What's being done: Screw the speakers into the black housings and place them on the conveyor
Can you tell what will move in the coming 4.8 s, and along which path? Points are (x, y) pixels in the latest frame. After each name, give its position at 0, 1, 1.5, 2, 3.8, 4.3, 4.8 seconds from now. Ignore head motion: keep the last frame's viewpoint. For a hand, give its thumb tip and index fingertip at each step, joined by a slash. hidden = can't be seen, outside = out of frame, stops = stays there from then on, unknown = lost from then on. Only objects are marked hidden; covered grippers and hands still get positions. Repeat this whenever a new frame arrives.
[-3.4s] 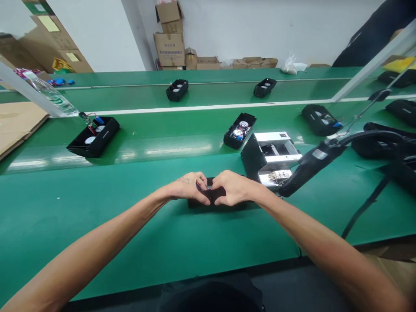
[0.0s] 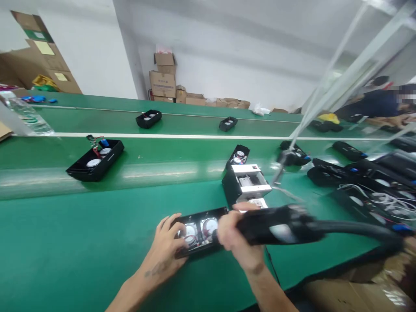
black electric screwdriver: (270, 226) (279, 225) (266, 240) hidden (278, 199) stops
black speaker housing: (202, 232) (206, 224) (204, 223) (198, 224) (184, 150) stops
black speaker housing: (96, 159) (96, 159) (96, 159) (96, 159) (128, 156) (148, 184) (194, 244)
left hand: (181, 252)/(186, 251) (204, 248)/(202, 249) (206, 249)/(202, 251) (205, 238)/(202, 239) (130, 171)/(126, 169) unknown
right hand: (227, 221)/(237, 206) (244, 220)/(250, 210) (227, 233)/(232, 228) unknown

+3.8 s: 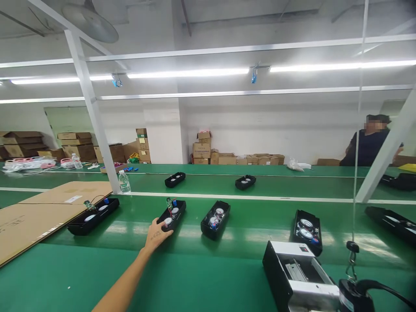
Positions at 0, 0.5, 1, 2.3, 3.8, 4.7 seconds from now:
black electric screwdriver: (354, 298) (354, 298) (354, 298) (354, 298) outside outside
black speaker housing: (171, 216) (187, 258) outside outside outside outside

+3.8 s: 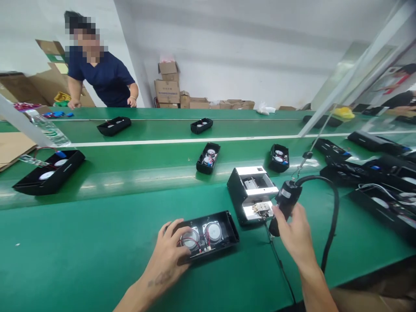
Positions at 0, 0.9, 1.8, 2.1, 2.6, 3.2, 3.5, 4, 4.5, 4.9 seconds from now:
black electric screwdriver: (285, 206) (295, 215) (227, 236) (255, 228) (250, 230) (243, 226) (246, 227) (388, 216) (323, 199) (293, 224)
left hand: (185, 257)/(190, 258) (193, 255)/(194, 253) (197, 249)/(201, 247) (197, 255)/(198, 254) (196, 254)/(198, 253) (195, 255)/(196, 254) (195, 256)/(196, 254) (189, 251)/(194, 253) (188, 249)/(190, 249) (194, 253)/(194, 253)
right hand: (274, 207)/(284, 200) (254, 213)/(259, 203) (194, 241)/(199, 234) (217, 230)/(223, 225) (215, 231)/(220, 226) (216, 228)/(221, 225) (216, 227)/(222, 224) (337, 188)/(353, 187) (287, 189)/(302, 188) (251, 223)/(259, 214)

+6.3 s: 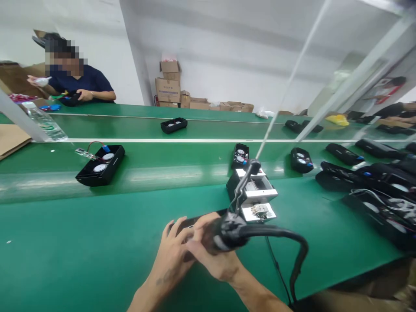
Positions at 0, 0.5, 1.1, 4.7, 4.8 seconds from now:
black electric screwdriver: (222, 235) (314, 205) (283, 227) (287, 212) (287, 212)
black speaker housing: (200, 230) (217, 231) (217, 231) (206, 161) (206, 161)
black speaker housing: (101, 165) (101, 165) (101, 165) (221, 243) (212, 238)
left hand: (196, 246)/(204, 237) (204, 254)/(209, 238) (213, 245)/(214, 245) unknown
right hand: (196, 242)/(204, 233) (284, 194)/(296, 195) (252, 221)/(258, 215) (225, 236)/(211, 225) (213, 260)/(206, 253)

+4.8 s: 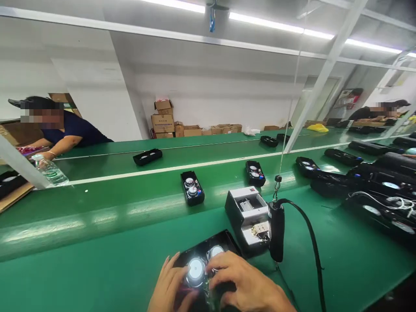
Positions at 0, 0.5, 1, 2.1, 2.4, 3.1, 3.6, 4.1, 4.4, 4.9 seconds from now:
black speaker housing: (205, 269) (200, 264) (199, 266) (194, 259) (194, 255) (194, 255) (191, 259) (190, 257) (203, 265) (210, 258)
left hand: (191, 288)/(190, 269) (189, 302)/(197, 276) (193, 300)/(199, 289) (195, 274)/(191, 257) (195, 273)/(186, 264) (194, 271)/(187, 263) (195, 270)/(187, 263) (195, 273)/(186, 264) (194, 302)/(193, 296) (221, 304)/(216, 278)
right hand: (217, 300)/(208, 292) (213, 278)/(210, 288) (219, 289)/(212, 296) (200, 274)/(198, 264) (199, 268)/(198, 264) (196, 271)/(200, 262) (197, 270)/(202, 262) (196, 272)/(199, 267) (241, 251)/(237, 240) (267, 227)/(274, 225)

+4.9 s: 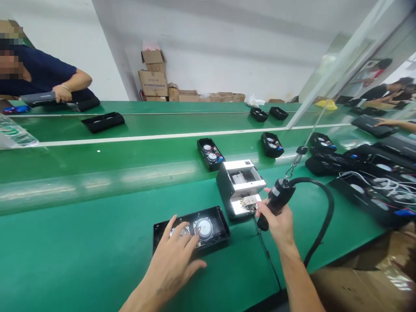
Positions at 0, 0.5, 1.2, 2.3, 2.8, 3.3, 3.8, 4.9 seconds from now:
black electric screwdriver: (276, 202) (308, 195) (321, 194) (305, 202) (265, 220) (295, 233) (334, 250) hidden
black speaker housing: (192, 233) (189, 239) (188, 241) (189, 238) (190, 238) (190, 240) (186, 235) (196, 216)
left hand: (204, 261)/(201, 241) (203, 247)/(203, 246) (206, 246)/(200, 253) (208, 246)/(199, 250) (208, 249)/(201, 252) (204, 245)/(202, 254) (206, 242)/(205, 238) unknown
right hand: (258, 200)/(265, 198) (274, 187)/(287, 183) (282, 184)/(297, 181) (270, 199)/(277, 190) (231, 220)/(238, 210) unknown

